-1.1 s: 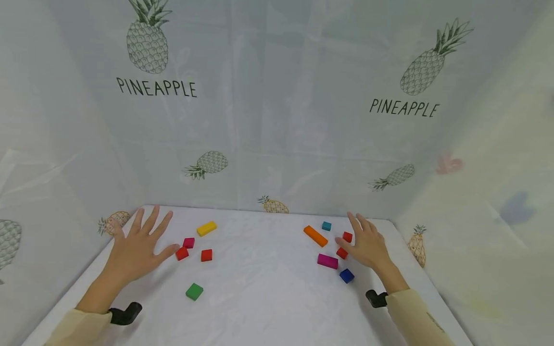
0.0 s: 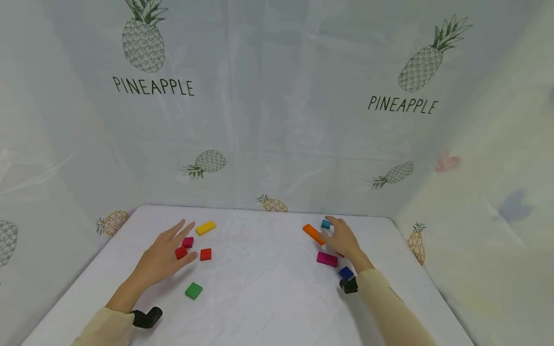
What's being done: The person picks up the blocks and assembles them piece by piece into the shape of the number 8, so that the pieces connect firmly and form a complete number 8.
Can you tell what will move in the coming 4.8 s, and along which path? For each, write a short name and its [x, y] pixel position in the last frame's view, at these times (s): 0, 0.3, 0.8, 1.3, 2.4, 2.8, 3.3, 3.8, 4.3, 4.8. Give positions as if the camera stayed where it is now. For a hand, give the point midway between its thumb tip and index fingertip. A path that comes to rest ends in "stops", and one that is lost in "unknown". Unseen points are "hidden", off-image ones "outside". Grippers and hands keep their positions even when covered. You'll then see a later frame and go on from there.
long orange block: [314, 235] [314, 235] [314, 235] [315, 234] [314, 234] [313, 234] [306, 237] [294, 245] [281, 259] [274, 266]
left hand: [192, 242] [196, 245] [200, 250] [203, 255] [204, 259] stops
right hand: [326, 228] [322, 232] [319, 235] [319, 239] [318, 239] [317, 239] [310, 241] [298, 250] [286, 263] [278, 270]

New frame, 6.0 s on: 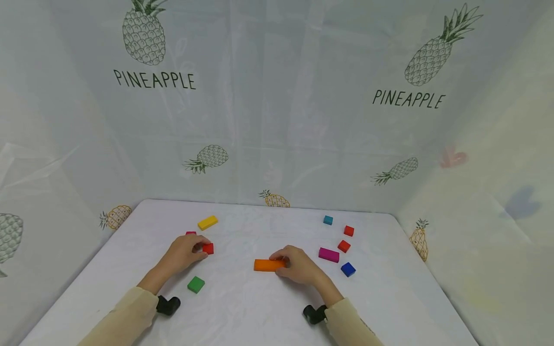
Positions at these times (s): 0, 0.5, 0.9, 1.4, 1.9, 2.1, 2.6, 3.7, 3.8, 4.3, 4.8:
small red square block: [208, 249] [208, 248] [208, 248] [208, 248] [208, 248] [209, 248] [223, 245] [248, 253] stops
left hand: [206, 254] [207, 254] [207, 254] [207, 254] [207, 254] [208, 253] [223, 250] [249, 257] stops

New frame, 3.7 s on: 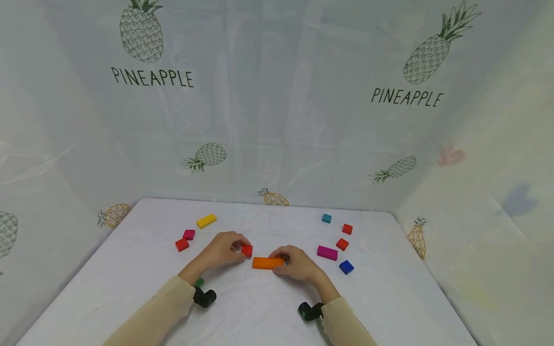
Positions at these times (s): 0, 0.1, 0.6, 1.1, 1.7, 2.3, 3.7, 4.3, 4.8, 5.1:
left hand: [248, 255] [248, 255] [250, 256] [250, 256] [250, 257] [250, 257] [240, 252] [213, 265] [199, 280] [196, 286]

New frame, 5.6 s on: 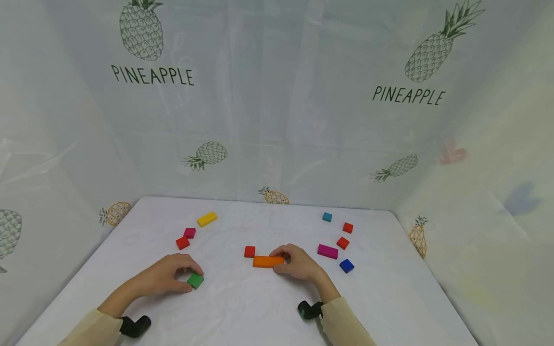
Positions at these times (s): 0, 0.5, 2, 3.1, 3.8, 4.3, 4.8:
green square block: [196, 281] [200, 280] [244, 273] stops
left hand: [196, 286] [201, 285] [247, 278] stops

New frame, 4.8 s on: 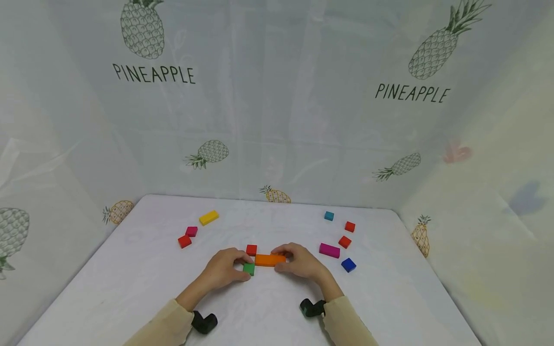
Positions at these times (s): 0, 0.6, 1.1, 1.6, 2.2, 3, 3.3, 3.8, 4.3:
small red square block: [345, 242] [345, 242] [345, 242] [345, 242] [344, 242] [343, 236] [335, 231] [314, 232] [297, 239]
right hand: [274, 265] [283, 256] [323, 236] [349, 238] [347, 244] [346, 240] [337, 234] [315, 235] [298, 242]

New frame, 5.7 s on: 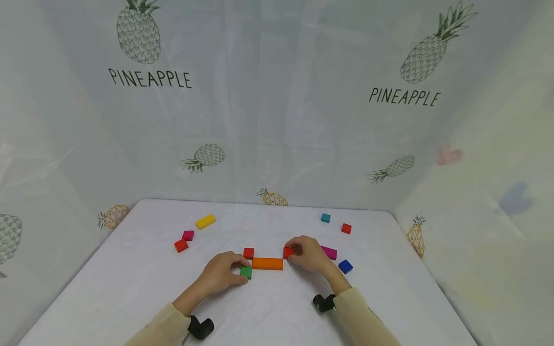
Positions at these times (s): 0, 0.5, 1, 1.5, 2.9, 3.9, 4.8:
right hand: [287, 257] [286, 257] [286, 256] [286, 257] [286, 259] [286, 258] [322, 259]

